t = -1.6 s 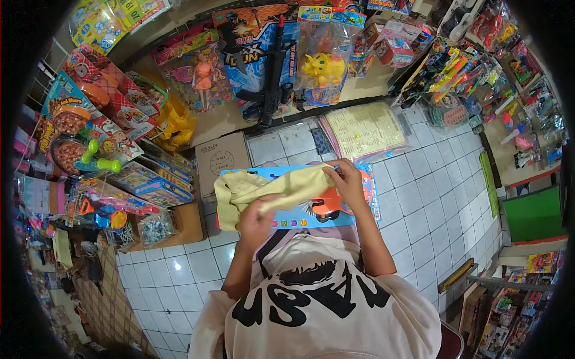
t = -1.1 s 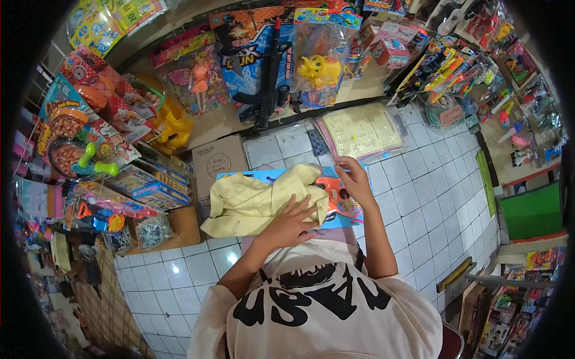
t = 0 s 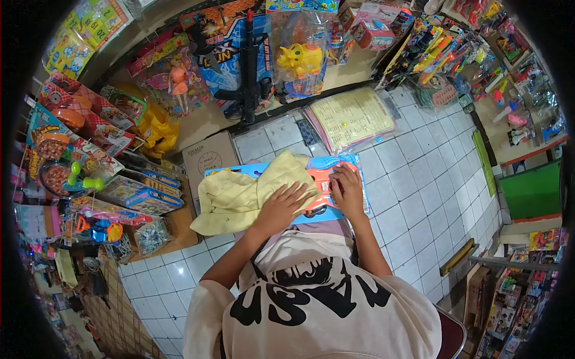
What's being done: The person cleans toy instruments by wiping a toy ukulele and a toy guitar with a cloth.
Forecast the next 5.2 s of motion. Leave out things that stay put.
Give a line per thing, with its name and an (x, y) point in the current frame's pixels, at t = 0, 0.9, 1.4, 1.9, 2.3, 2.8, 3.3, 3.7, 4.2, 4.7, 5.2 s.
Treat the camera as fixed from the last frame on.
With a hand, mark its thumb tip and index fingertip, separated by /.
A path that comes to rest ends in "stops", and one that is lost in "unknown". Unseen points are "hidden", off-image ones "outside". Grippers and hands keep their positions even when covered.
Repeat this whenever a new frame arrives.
pale yellow cloth: (252, 196) (248, 193) (256, 193) (237, 193) (232, 192) (211, 183) (212, 188) (229, 192) (228, 193) (214, 195) (222, 195)
left hand: (305, 214)/(310, 192) (289, 205)/(295, 186) (311, 205)/(320, 187) (296, 190)/(298, 176) (275, 193)/(271, 179) (164, 186)/(178, 171) (238, 186)/(237, 165) (273, 193)/(277, 178) (274, 202)/(275, 180) (232, 202)/(228, 185) (247, 202)/(248, 185)
right hand: (334, 182)/(333, 177) (336, 184)/(340, 166) (329, 192)/(330, 175) (326, 192)/(328, 176) unknown

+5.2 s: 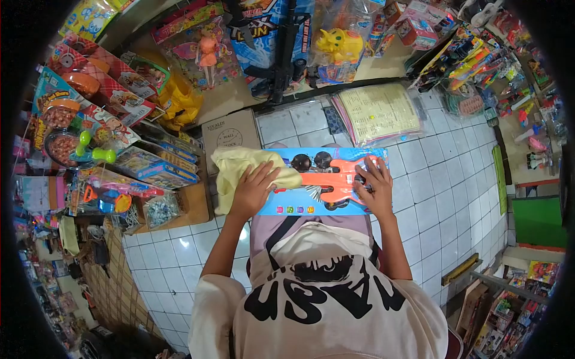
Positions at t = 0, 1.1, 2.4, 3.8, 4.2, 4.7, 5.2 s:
pale yellow cloth: (245, 177) (229, 174) (233, 178) (258, 179) (256, 178) (259, 180) (269, 179)
left hand: (272, 187)/(276, 170) (232, 167)/(233, 170) (258, 193)/(253, 167) (307, 196)/(315, 173) (294, 192)/(312, 175) (310, 190)/(322, 172) (336, 202)/(342, 188)

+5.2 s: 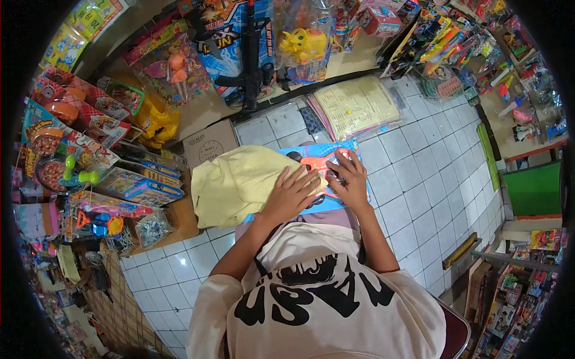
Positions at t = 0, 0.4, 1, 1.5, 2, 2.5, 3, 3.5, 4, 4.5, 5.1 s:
pale yellow cloth: (244, 184) (239, 181) (243, 182) (243, 185) (247, 182) (237, 181) (237, 183) (241, 179) (238, 180) (236, 180) (233, 179)
left hand: (313, 198)/(318, 184) (280, 214)/(288, 203) (289, 202)/(296, 192) (298, 200)/(305, 189) (312, 174)/(318, 160) (287, 173)/(291, 163) (291, 173)/(292, 166) (298, 176)/(309, 165) (295, 173)/(306, 167) (300, 158)/(305, 151) (254, 151)/(259, 150)

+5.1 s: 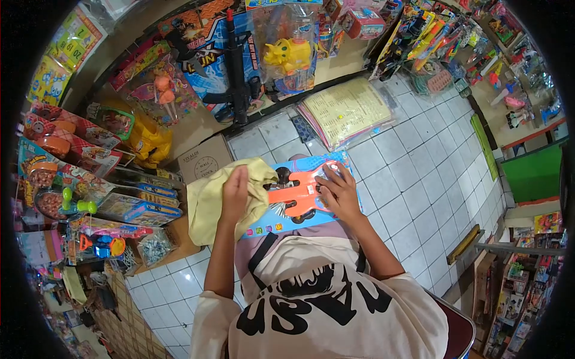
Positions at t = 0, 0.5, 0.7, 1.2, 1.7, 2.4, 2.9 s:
pale yellow cloth: (226, 199) (244, 206) (240, 208) (237, 197) (252, 202) (260, 199) (261, 201)
orange toy guitar in blue package: (274, 197) (269, 208) (267, 208) stops
left hand: (244, 170)/(250, 168) (311, 191)/(318, 181) (304, 200)/(313, 188) (281, 161)/(285, 148) (313, 181)/(314, 174) (333, 165)/(333, 161) (336, 203)/(342, 203)
right hand: (323, 190)/(319, 179) (334, 192)/(334, 173) (332, 194)/(334, 176) (334, 193)/(340, 171) (337, 189)/(351, 169) (360, 190)/(365, 168) (375, 185)/(370, 170)

